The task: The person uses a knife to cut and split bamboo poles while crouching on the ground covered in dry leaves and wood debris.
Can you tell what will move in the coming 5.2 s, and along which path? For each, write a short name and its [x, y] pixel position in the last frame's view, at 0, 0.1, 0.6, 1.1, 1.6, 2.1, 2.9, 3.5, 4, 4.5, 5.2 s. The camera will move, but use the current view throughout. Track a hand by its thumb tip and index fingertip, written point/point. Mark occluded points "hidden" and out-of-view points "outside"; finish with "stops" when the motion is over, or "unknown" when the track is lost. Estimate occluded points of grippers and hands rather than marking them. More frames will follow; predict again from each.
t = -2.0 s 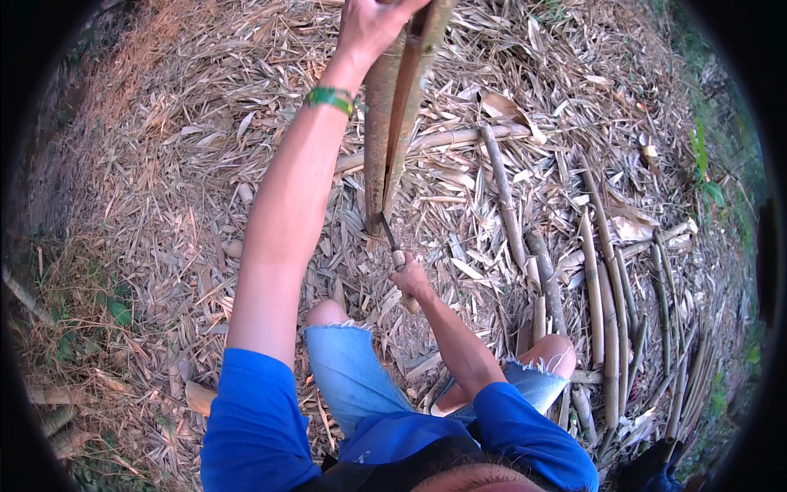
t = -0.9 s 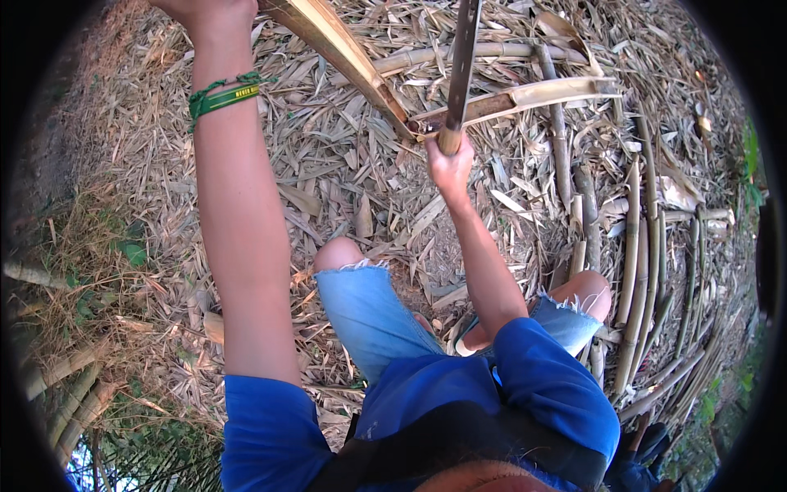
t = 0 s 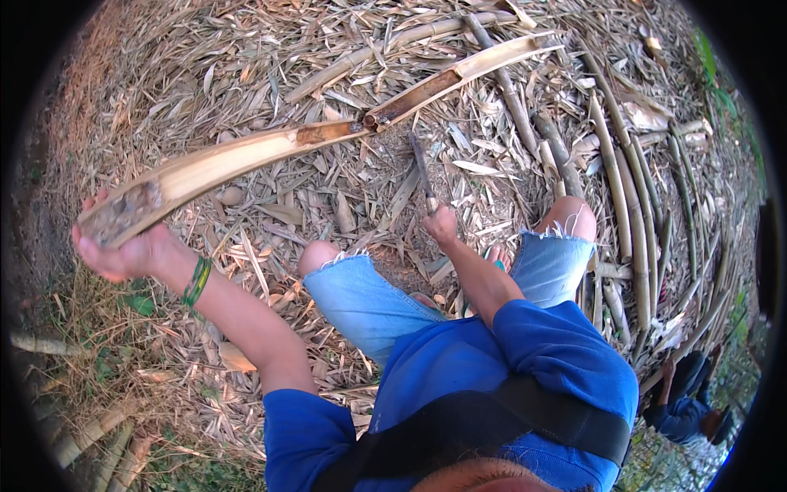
knife with wooden handle: [427, 187] [415, 187] [426, 205] stops
split bamboo half: [219, 165] [201, 182] [352, 34] [630, 179] [587, 282] [592, 293] stops
split bamboo half with green mottled skin: [461, 73] [461, 73] [461, 73] [461, 73] [461, 73] [453, 77] [470, 76] [580, 147] [652, 275] [587, 281] [594, 234]
left hand: [81, 244]/[77, 218] [63, 279]/[58, 239] unknown
right hand: [424, 217]/[437, 210] [414, 212]/[432, 200] [443, 113]/[469, 21] [618, 286]/[646, 266] [574, 338]/[601, 324] [552, 274]/[567, 264] [544, 235]/[546, 230] [636, 144]/[652, 133] [632, 319]/[653, 307] [563, 349]/[581, 339] [599, 283]/[606, 267]

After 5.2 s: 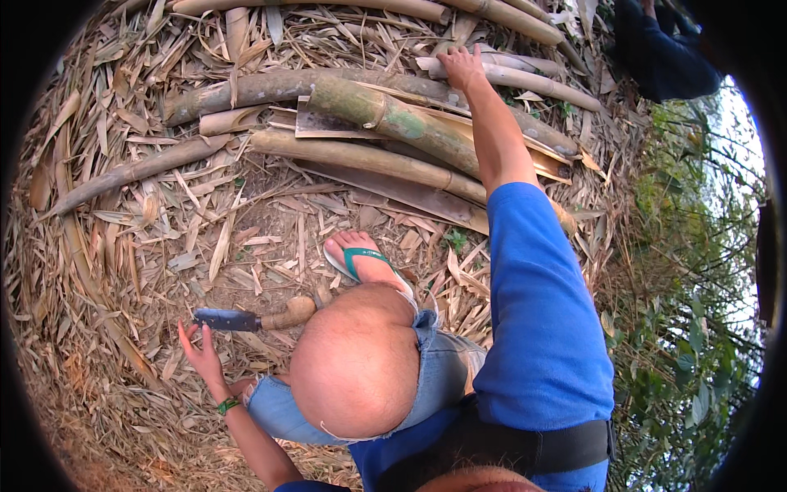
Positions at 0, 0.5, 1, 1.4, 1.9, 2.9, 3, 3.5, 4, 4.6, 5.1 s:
knife with wooden handle: [255, 321] [255, 321] [255, 321] [255, 321] [255, 321] [226, 302] [222, 305] [191, 326] hidden [155, 327] [126, 315]
pale whole bamboo pole: [514, 77] [627, 61] [188, 166] hidden [115, 379] [170, 356] [171, 357] [171, 342] [180, 340] [205, 334] [170, 321]
left hand: [204, 328]/[180, 319] [177, 319]/[151, 314] [142, 302]/[126, 282] [154, 351]/[133, 380] [192, 351]/[196, 353] [254, 316]/[255, 327] [255, 316]/[257, 326] [276, 293]/[259, 322] [277, 296]/[265, 321] [283, 290]/[266, 316] [282, 286]/[260, 310]
right hand: [452, 73]/[437, 50] [639, 12]/outside unknown

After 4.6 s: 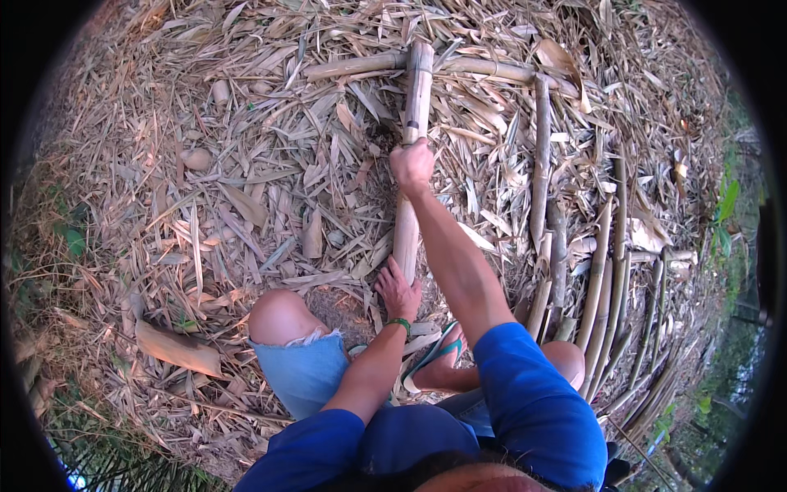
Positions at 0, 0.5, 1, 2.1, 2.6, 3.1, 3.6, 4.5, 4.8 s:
knife with wooden handle: [412, 127] [473, 126] [464, 159] hidden [441, 79] [440, 91] [439, 106] [466, 100] [464, 94]
pale whole bamboo pole: [408, 197] [444, 170] [415, 160] [404, 155] [407, 155] [418, 155] [418, 173] [426, 165] [415, 164]
right hand: [402, 149]/[417, 147] [452, 153]/[459, 150] [428, 199]/[443, 188] [504, 13]/[518, 6] [428, 103]/[434, 105] [431, 132]/[438, 132] [424, 136]/[436, 138] [450, 127]/[454, 133] [449, 127]/[456, 127]

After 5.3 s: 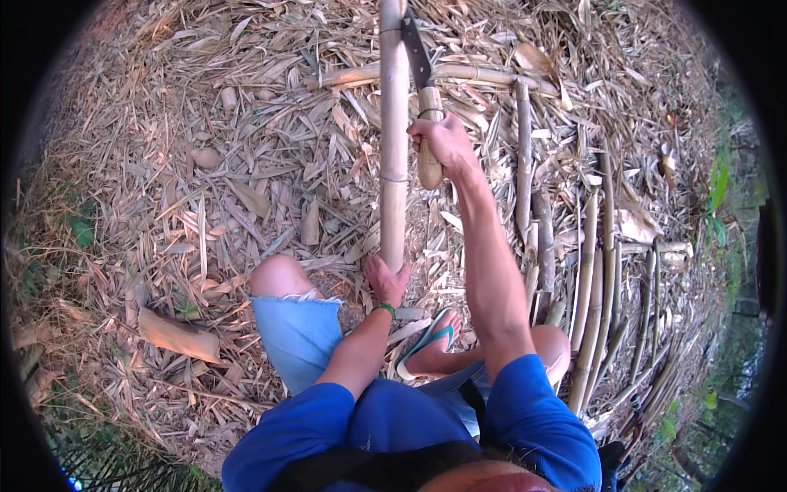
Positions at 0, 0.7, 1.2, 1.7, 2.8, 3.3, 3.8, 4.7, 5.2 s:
knife with wooden handle: [425, 86] [569, 168] [580, 196] [551, 225] [471, 126] [409, 180] [553, 26] [409, 164] [428, 176]
pale whole bamboo pole: [393, 135] [378, 112] [324, 153] [360, 148] [384, 143] [398, 130] [392, 136] [398, 134] [380, 134]
left hand: [407, 264]/[383, 254] [275, 178]/[277, 151] outside [347, 78]/[351, 43] [397, 264]/[375, 258] [401, 241]/[391, 238] [404, 245]/[384, 239] [406, 248]/[383, 236] [390, 240]/[367, 235]
right hand: [412, 128]/[417, 124] [582, 220]/[586, 207] [573, 255]/[577, 238] [550, 276]/[551, 269] [448, 177]/[458, 176] [388, 210]/[400, 206] [443, 70]/[455, 68] [409, 199]/[416, 197] [410, 208]/[415, 212]

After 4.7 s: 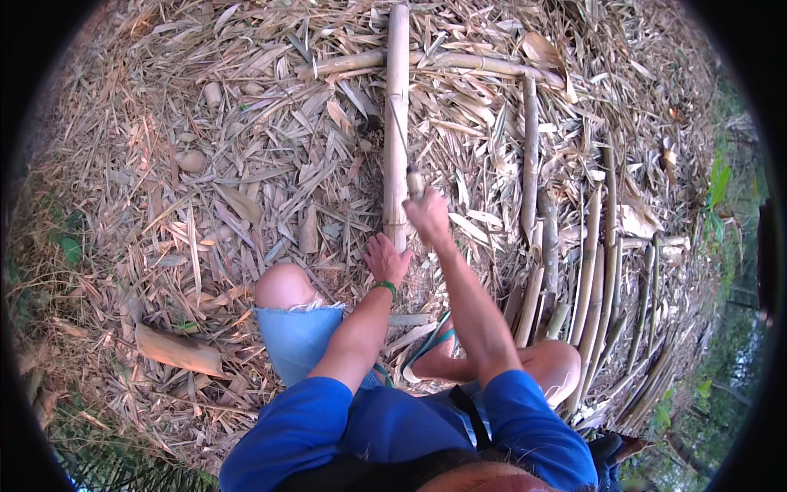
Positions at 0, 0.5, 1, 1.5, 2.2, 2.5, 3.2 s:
knife with wooden handle: [411, 164] [433, 180] [428, 160] [504, 27] [394, 154] [416, 142] [443, 188]
pale whole bamboo pole: [396, 129] [377, 130] [379, 129] [383, 127] [375, 126] [387, 125] [395, 134]
left hand: [408, 250]/[383, 238] [391, 242]/[367, 237] [400, 240]/[376, 229] [409, 249]/[384, 240] [406, 252]/[377, 242] [410, 255]/[377, 239] [408, 248]/[379, 238]
right hand: [412, 202]/[418, 199] [414, 215]/[419, 218] [410, 205]/[413, 203] outside/[510, 0] [390, 183]/[396, 187] [412, 179]/[414, 181] [464, 237]/[469, 234]

